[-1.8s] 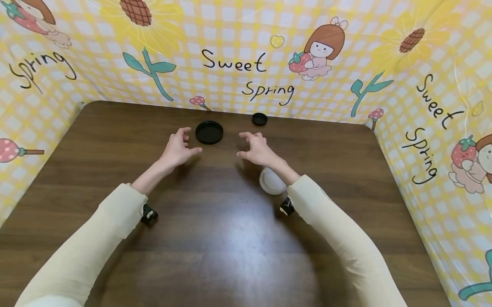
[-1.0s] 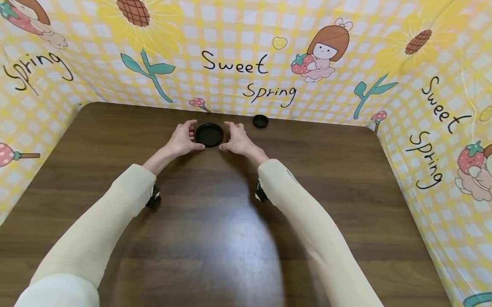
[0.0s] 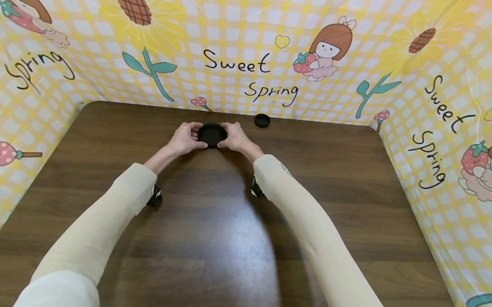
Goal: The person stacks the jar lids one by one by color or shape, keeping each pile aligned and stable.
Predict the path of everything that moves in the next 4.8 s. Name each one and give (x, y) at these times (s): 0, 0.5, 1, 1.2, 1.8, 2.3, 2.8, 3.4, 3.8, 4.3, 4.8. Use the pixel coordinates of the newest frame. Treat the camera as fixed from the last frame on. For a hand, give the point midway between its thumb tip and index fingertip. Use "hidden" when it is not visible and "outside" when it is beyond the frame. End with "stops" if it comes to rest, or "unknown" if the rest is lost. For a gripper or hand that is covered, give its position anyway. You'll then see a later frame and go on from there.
large black jar lid: (212, 135) (213, 141) (219, 148) (221, 152) (223, 177) (224, 183) stops
left hand: (198, 135) (198, 140) (204, 148) (206, 152) (207, 176) (208, 183) (208, 184) (209, 185) (210, 184) (206, 176) (209, 156)
right hand: (212, 134) (213, 140) (220, 149) (222, 151) (225, 175) (225, 181) (225, 182) (223, 182) (224, 182) (228, 172) (243, 153)

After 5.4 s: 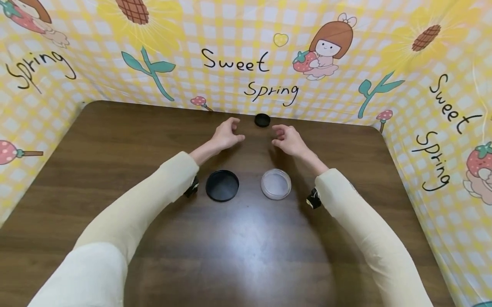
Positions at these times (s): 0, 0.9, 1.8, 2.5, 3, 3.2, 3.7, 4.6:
small black jar lid: (262, 120) (263, 120) (265, 121) (264, 125) (261, 132) (259, 135) (253, 148) (229, 171)
left hand: (234, 129) (253, 119) (255, 120) (254, 124) (250, 132) (248, 135) (242, 147) (219, 169)
right hand: (264, 135) (259, 120) (260, 122) (259, 126) (256, 133) (254, 136) (249, 147) (226, 169)

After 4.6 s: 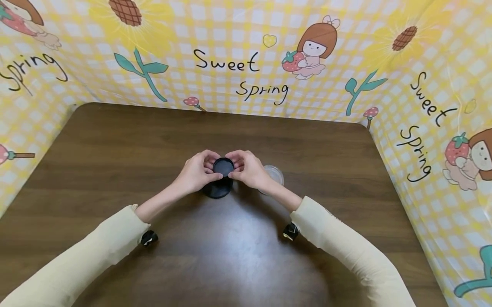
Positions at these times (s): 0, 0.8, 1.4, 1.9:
small black jar lid: (223, 167) (216, 178) stops
left hand: (213, 167) (205, 178) stops
right hand: (220, 167) (212, 177) stops

